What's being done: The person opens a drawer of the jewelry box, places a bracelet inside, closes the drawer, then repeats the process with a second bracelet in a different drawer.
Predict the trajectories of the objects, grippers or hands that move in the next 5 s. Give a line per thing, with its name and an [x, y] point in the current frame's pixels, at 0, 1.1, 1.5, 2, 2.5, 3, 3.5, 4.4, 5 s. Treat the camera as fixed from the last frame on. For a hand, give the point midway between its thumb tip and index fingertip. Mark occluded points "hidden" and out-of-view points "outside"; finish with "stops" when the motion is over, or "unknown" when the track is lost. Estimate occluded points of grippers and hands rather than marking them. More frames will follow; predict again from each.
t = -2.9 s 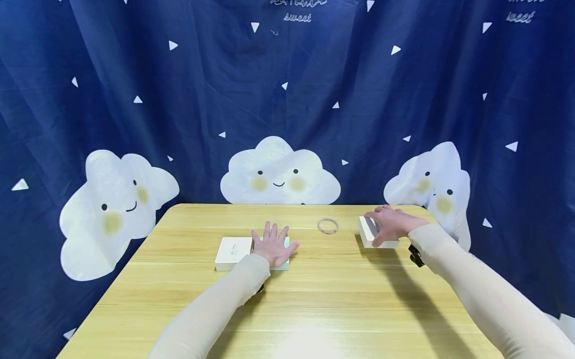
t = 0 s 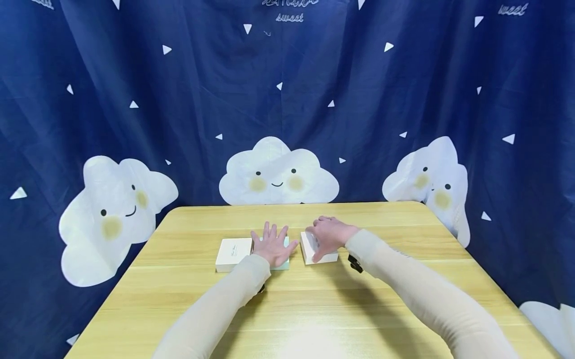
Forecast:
right hand: [308, 248] [303, 251] [303, 249] [314, 249] [329, 250] [337, 251] [335, 249] [327, 250] [329, 250]

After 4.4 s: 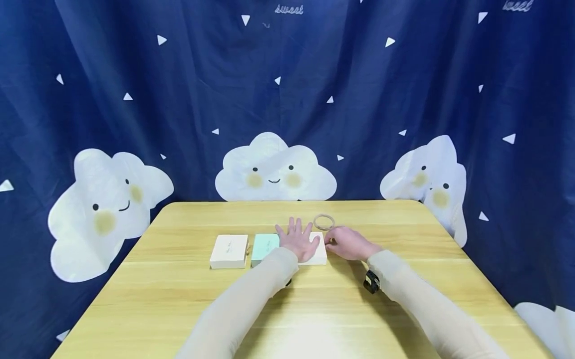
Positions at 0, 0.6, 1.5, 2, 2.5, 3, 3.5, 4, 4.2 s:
right hand: [324, 249] [326, 248] [329, 248] [331, 248] [332, 248] [334, 247] [338, 247] [344, 246] [345, 247]

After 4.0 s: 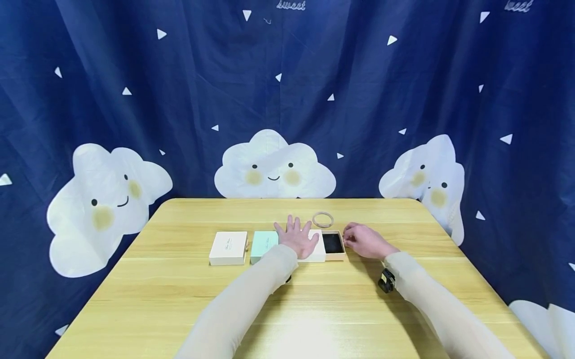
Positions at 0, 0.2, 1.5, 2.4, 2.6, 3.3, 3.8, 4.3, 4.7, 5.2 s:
right hand: [343, 244] [344, 245] [345, 243] [332, 221] [329, 221] [322, 219] [320, 217] stops

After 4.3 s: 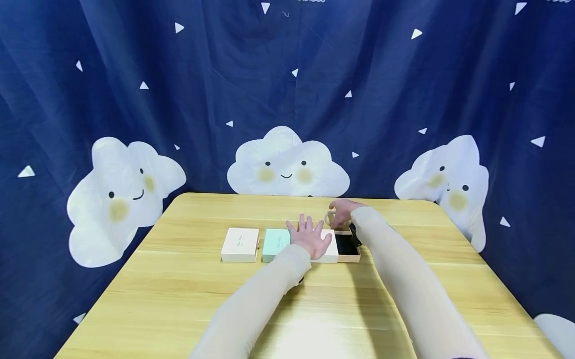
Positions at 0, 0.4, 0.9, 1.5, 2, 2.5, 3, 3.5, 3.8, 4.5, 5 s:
pale pink bangle bracelet: [334, 219] [335, 220] [334, 219] [336, 219] [341, 219] [345, 222] [348, 226] [350, 233] [349, 235] [348, 242] [346, 241]
right hand: [331, 220] [331, 220] [330, 219] [331, 218] [336, 217] [339, 219] [344, 226] [346, 233] [346, 235] [344, 241] [340, 241]

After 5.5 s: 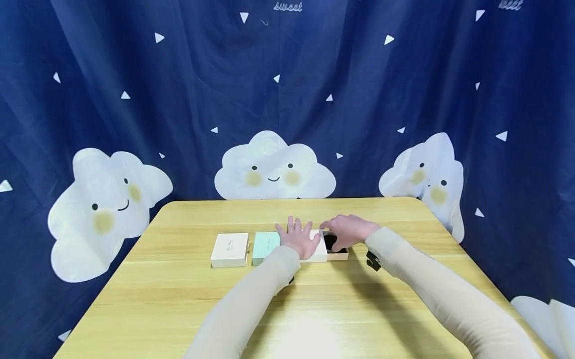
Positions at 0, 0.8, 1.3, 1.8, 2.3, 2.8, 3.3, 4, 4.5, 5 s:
right hand: [326, 240] [335, 242] [339, 243] [339, 242] [337, 243] [334, 243] [330, 242] [325, 243] stops

